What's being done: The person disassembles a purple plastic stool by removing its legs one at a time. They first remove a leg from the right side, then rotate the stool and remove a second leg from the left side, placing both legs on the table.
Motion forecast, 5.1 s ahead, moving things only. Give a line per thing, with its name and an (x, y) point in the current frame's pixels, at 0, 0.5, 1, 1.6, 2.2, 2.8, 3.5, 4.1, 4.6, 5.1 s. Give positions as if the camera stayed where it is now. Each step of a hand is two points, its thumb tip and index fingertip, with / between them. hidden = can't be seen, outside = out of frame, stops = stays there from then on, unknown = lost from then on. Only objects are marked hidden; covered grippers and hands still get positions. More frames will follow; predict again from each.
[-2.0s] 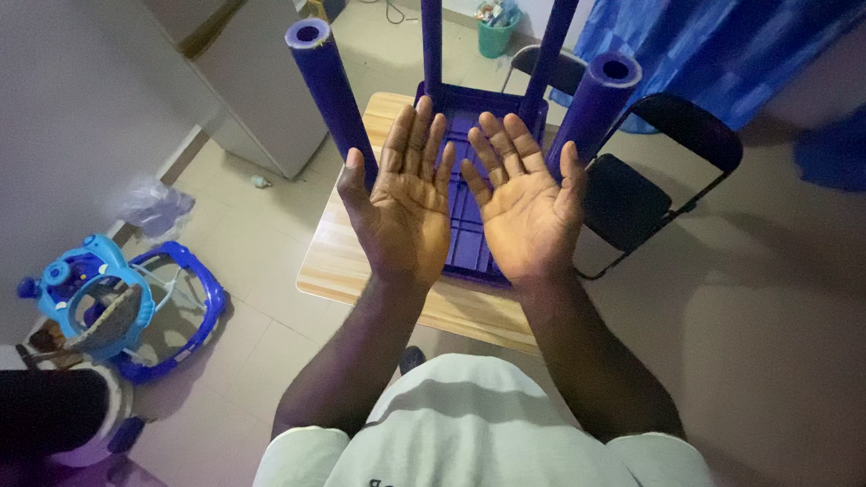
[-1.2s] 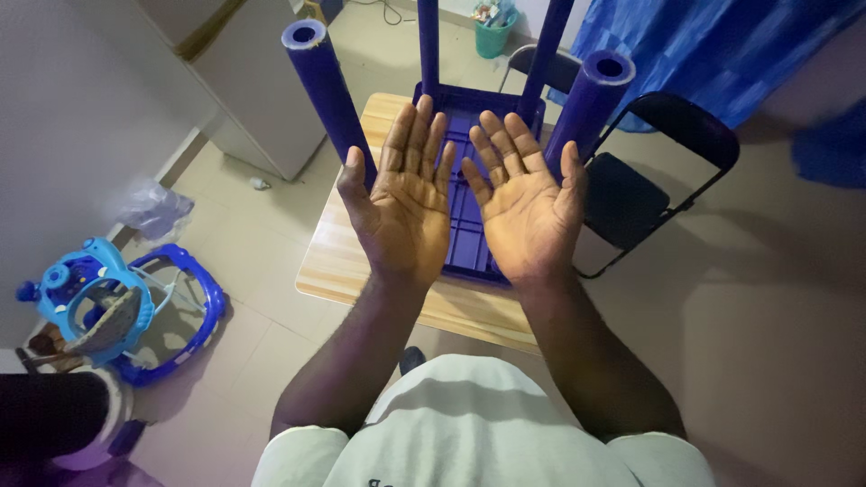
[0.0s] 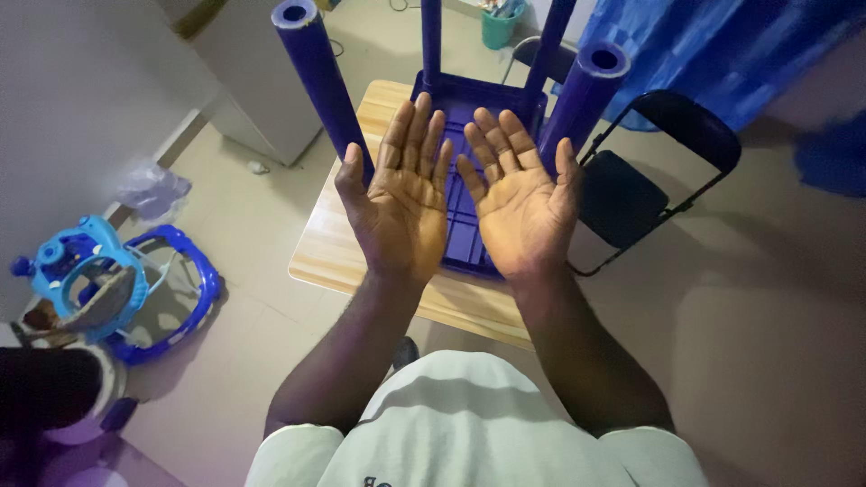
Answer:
purple plastic stool leg: (564, 130) (564, 130) (564, 130) (559, 114) (688, 56) (666, 72) (648, 83) (662, 72) stops
left hand: (347, 153)/(411, 102) (383, 167)/(431, 116) (560, 168)/(526, 92) (564, 181)/(557, 137) (627, 155)/(602, 102) (618, 146)/(574, 97) (609, 150)/(569, 115) (609, 146)/(576, 113) (610, 150)/(583, 126) (607, 149)/(567, 113)
right hand: (569, 140)/(503, 114) (557, 171)/(521, 145) (562, 100)/(612, 35) (540, 107)/(557, 58) (614, 102)/(617, 37) (599, 92)/(596, 63) (602, 93)/(588, 68) (605, 106)/(587, 70) (621, 117)/(593, 76) (603, 113)/(589, 67)

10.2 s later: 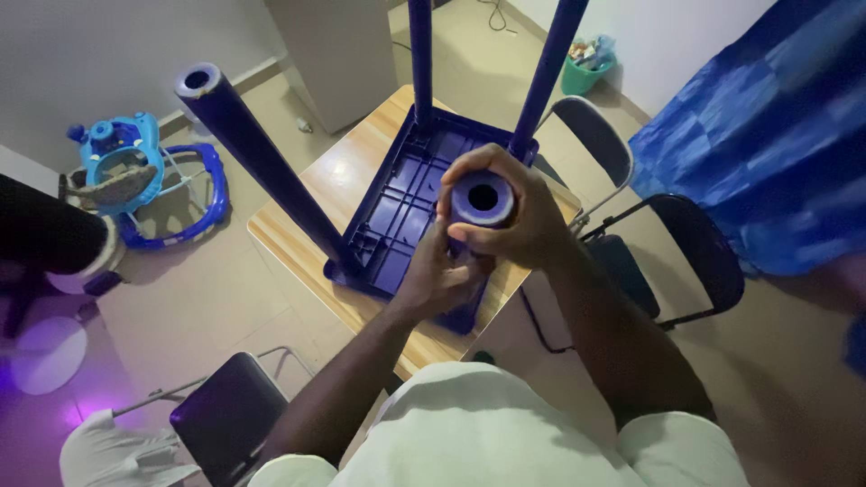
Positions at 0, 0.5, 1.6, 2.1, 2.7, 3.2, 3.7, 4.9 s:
left hand: (492, 253)/(482, 209) (499, 263)/(485, 208) (496, 261)/(488, 210) (493, 265)/(485, 217) (504, 259)/(483, 194) (493, 254)/(486, 198) (495, 263)/(469, 178) (498, 253)/(483, 196)
right hand: (453, 235)/(454, 184) (453, 232)/(459, 184) (458, 241)/(460, 188) (452, 235)/(457, 174) (470, 239)/(457, 165) (460, 227)/(461, 145) (464, 224)/(475, 164) (449, 219)/(461, 172)

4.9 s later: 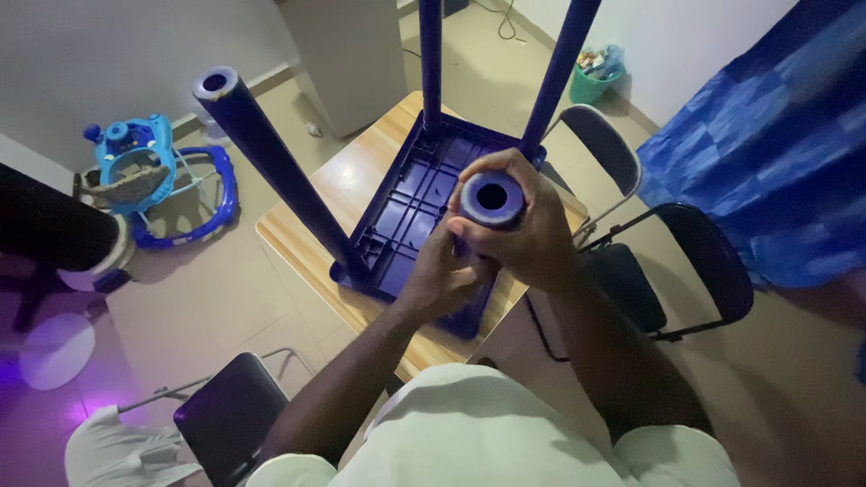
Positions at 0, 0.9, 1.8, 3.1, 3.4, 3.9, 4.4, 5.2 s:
left hand: (505, 257)/(489, 200) (502, 267)/(489, 215) (505, 265)/(490, 208) (504, 271)/(495, 219) (502, 266)/(499, 230) (504, 268)/(493, 214) (506, 271)/(500, 228) (511, 266)/(502, 216)
right hand: (457, 224)/(469, 177) (459, 238)/(463, 193) (460, 237)/(467, 184) (458, 243)/(466, 194) (456, 235)/(468, 185) (455, 237)/(467, 188) (467, 254)/(464, 202) (465, 245)/(465, 195)

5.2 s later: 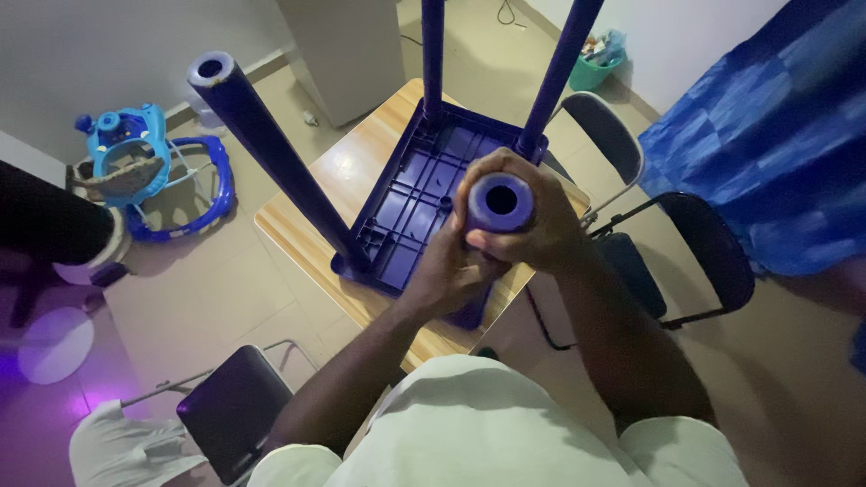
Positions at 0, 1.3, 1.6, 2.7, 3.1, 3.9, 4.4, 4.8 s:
left hand: (512, 262)/(503, 211) (508, 252)/(488, 185) (518, 271)/(506, 215) (512, 272)/(499, 202) (509, 265)/(495, 203) (504, 262)/(493, 210) (505, 263)/(499, 221) (502, 259)/(492, 209)
right hand: (468, 241)/(467, 190) (470, 230)/(480, 175) (475, 245)/(475, 188) (468, 242)/(473, 186) (465, 241)/(468, 186) (460, 249)/(461, 197) (462, 253)/(464, 201) (461, 234)/(472, 181)

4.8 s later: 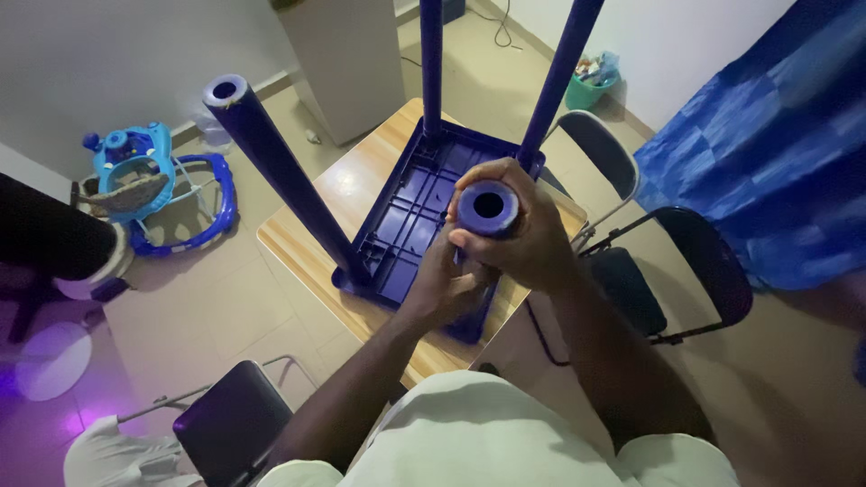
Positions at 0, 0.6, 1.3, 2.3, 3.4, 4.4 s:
left hand: (499, 265)/(489, 217) (503, 272)/(489, 219) (497, 269)/(488, 212) (497, 265)/(476, 200) (502, 274)/(488, 221) (499, 261)/(488, 217)
right hand: (458, 241)/(467, 190) (459, 241)/(466, 194) (459, 242)/(468, 191) (458, 243)/(461, 193) (458, 259)/(456, 204) (455, 242)/(462, 193)

